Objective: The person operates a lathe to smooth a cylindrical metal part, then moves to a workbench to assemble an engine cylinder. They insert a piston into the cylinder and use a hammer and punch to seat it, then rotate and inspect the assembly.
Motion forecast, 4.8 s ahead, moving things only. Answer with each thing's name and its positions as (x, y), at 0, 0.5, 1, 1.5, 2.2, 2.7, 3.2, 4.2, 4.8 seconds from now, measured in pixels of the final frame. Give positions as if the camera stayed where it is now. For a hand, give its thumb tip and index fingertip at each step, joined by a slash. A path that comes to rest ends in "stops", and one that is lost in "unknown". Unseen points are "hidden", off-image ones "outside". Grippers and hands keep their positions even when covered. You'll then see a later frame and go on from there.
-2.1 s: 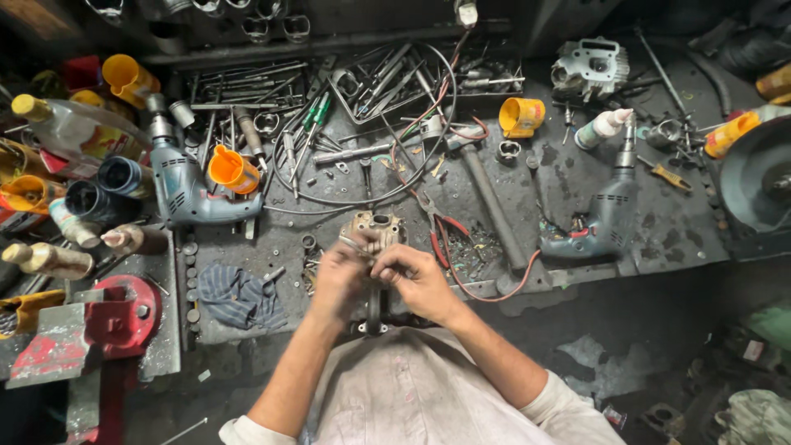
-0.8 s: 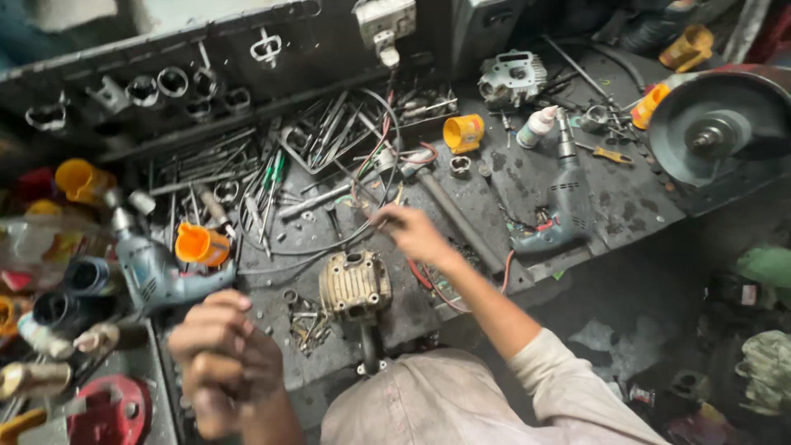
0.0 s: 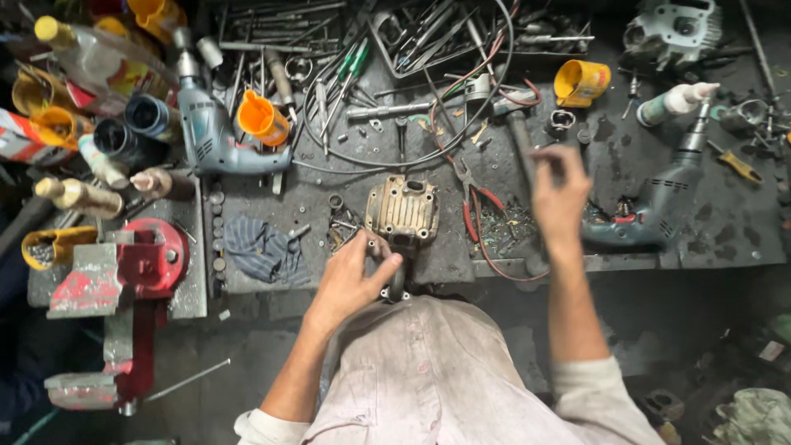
grimy finned engine cylinder head: (403, 210) (403, 210) (404, 208) (409, 212) (410, 212) (410, 211) (411, 196) (407, 192) (407, 189)
small metal valve guide sleeve: (372, 245) (407, 246) (426, 237) (445, 269) (475, 319) (470, 301) (486, 291) (466, 231) (438, 152)
left hand: (395, 259)/(379, 251) (377, 239)/(426, 233) (388, 245)/(369, 214) (408, 258)/(410, 191) (410, 247)/(412, 184) (411, 246)/(408, 184) (417, 227)/(402, 167) (413, 226)/(404, 160) (417, 227)/(374, 145)
right hand: (541, 157)/(535, 150) (413, 262)/(414, 253) (432, 247)/(430, 247) (477, 333)/(488, 324) (486, 325)/(481, 311) (482, 305)/(479, 294) (496, 296)/(494, 286) (475, 235)/(471, 219) (445, 155)/(448, 142)

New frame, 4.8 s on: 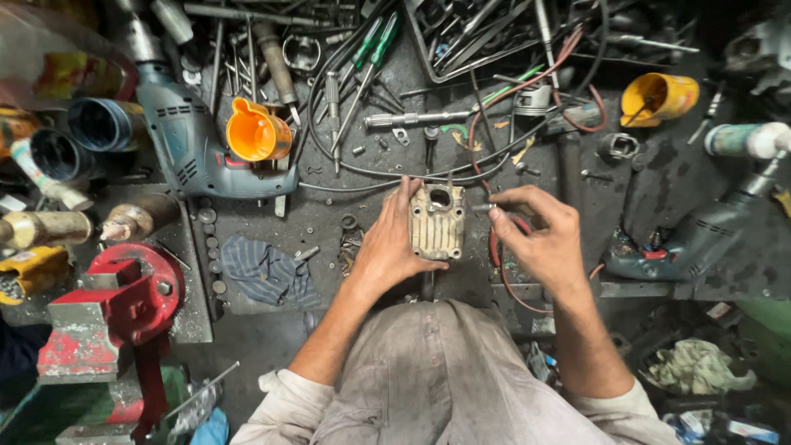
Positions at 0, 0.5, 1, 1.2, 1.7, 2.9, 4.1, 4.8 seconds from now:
small metal valve guide sleeve: (483, 208) (456, 185) hidden hidden hidden (437, 198) hidden hidden
left hand: (443, 271)/(401, 173) (443, 273)/(422, 191) (444, 281)/(420, 201) (444, 281)/(420, 201) (441, 281)/(419, 202) (443, 249)/(436, 204) (444, 245)/(432, 195) (440, 243)/(430, 187)
right hand: (492, 213)/(497, 198) (474, 193)/(470, 177) (453, 209)/(447, 203) (457, 212)/(442, 209) (451, 215)/(445, 211) (499, 206)/(494, 196) (493, 289)/(489, 274) (481, 304)/(482, 287)

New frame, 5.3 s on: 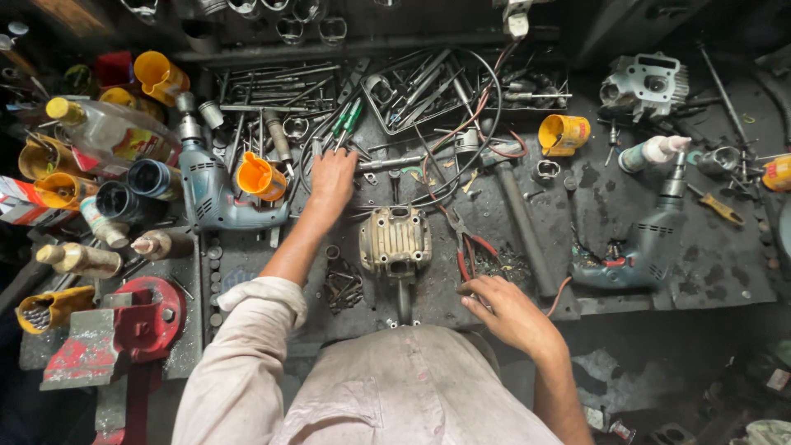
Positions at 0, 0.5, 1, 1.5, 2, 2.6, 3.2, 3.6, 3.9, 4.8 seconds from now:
steel punch with ribbed grip: (388, 163) (360, 138) (344, 178) (403, 212) (411, 207) (408, 204) (407, 191) (404, 185) stops
long gray-handled hammer: (519, 216) (519, 216) (519, 216) (519, 216) (519, 216) (519, 216) (535, 207) (517, 206) (513, 201) (508, 199)
left hand: (345, 171)/(355, 156) (366, 147)/(365, 120) (361, 175)/(364, 162) (401, 211)/(409, 178) (414, 203)/(420, 175) (413, 197)/(413, 182) (406, 189)/(412, 184) (401, 182)/(414, 183) (402, 181)/(415, 181) (405, 187)/(408, 182)
right hand: (464, 303)/(464, 291) (465, 296)/(466, 284) (528, 240)/(543, 219) (536, 247)/(541, 227) (543, 236)/(539, 226) (518, 230)/(539, 221) (532, 209)/(534, 211) (478, 161)/(472, 144) (445, 133)/(433, 129) (442, 133)/(437, 136)

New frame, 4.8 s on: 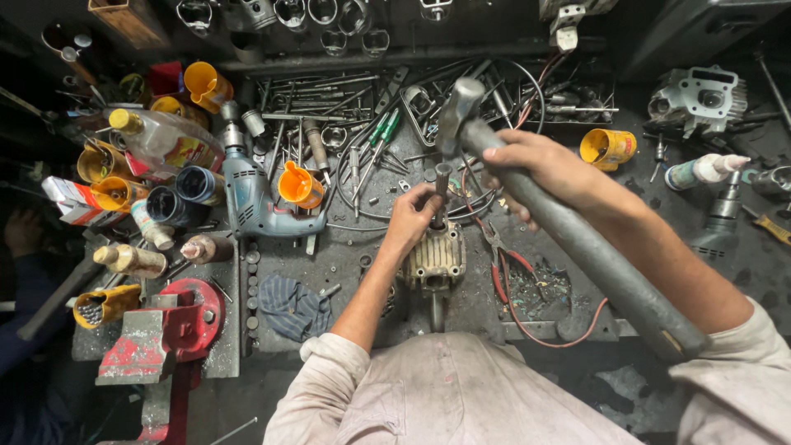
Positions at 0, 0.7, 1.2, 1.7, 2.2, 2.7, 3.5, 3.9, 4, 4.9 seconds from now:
long gray-handled hammer: (559, 222) (551, 228) (547, 232) (544, 240) (547, 238) (553, 181) (538, 173) (559, 247) (563, 225) (580, 124)
right hand: (492, 153)/(484, 154) (475, 168)/(471, 174) (476, 171)/(469, 177) (472, 175)/(471, 182) (481, 183)/(479, 173) (537, 124)/(525, 112) (521, 130)/(512, 115) (483, 179)/(477, 183) (515, 155)/(503, 154) (599, 89)/(571, 67)

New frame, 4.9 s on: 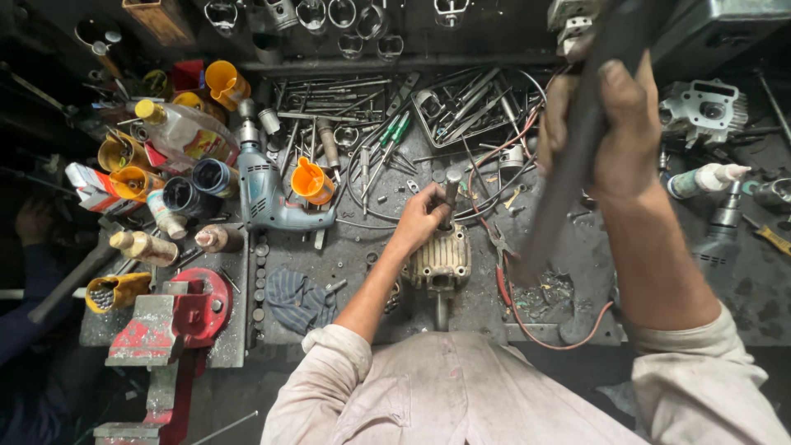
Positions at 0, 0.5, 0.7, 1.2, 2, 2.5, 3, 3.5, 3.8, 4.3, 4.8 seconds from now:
long gray-handled hammer: (586, 117) (562, 244) (584, 144) (551, 245) (559, 248) (540, 195) (586, 140) (549, 245) (596, 135) (545, 248) (548, 117)
right hand: (604, 83)/(579, 65) (497, 167)/(494, 183) (594, 87)/(560, 82) (484, 181)/(484, 196) (489, 174)/(486, 194) (490, 139)/(505, 168) (597, 78)/(562, 89) (480, 178)/(483, 202) (625, 73)/(576, 93) (480, 180)/(489, 211) (536, 86)/(523, 115)

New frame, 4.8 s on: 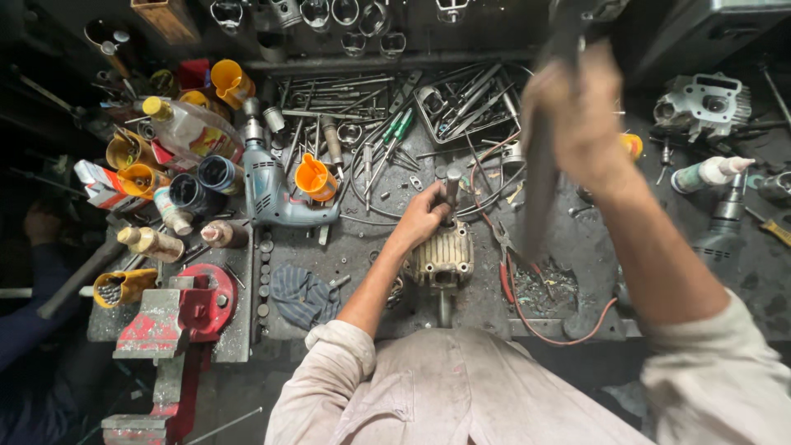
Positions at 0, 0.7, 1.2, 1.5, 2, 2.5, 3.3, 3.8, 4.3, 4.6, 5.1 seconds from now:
steel punch with ribbed grip: (451, 194) (450, 193) (450, 194) (448, 194) (446, 195) (447, 197) (401, 218) (396, 227) (402, 242) (406, 251) (413, 254)
long gray-handled hammer: (550, 105) (600, 96) (557, 227) (572, 102) (554, 226) (529, 237) (574, 292) (558, 272) stops
left hand: (450, 206)/(448, 202) (453, 209)/(447, 200) (450, 208)/(447, 202) (449, 206)/(451, 199) (451, 211)/(448, 200) (450, 213)/(450, 197) (413, 217)/(409, 210) (405, 236)/(399, 233) (408, 248)/(408, 254) (413, 256)/(411, 261) (425, 265)/(414, 256)
right hand: (538, 74)/(524, 105) (677, 27)/(602, 64) (503, 149)/(496, 178) (641, 22)/(581, 70) (508, 148)/(510, 175) (475, 182)/(479, 200) (550, 268)/(571, 257) (539, 261)/(564, 247) (548, 271)/(572, 258) (554, 278)/(579, 260) (559, 286)/(584, 266)

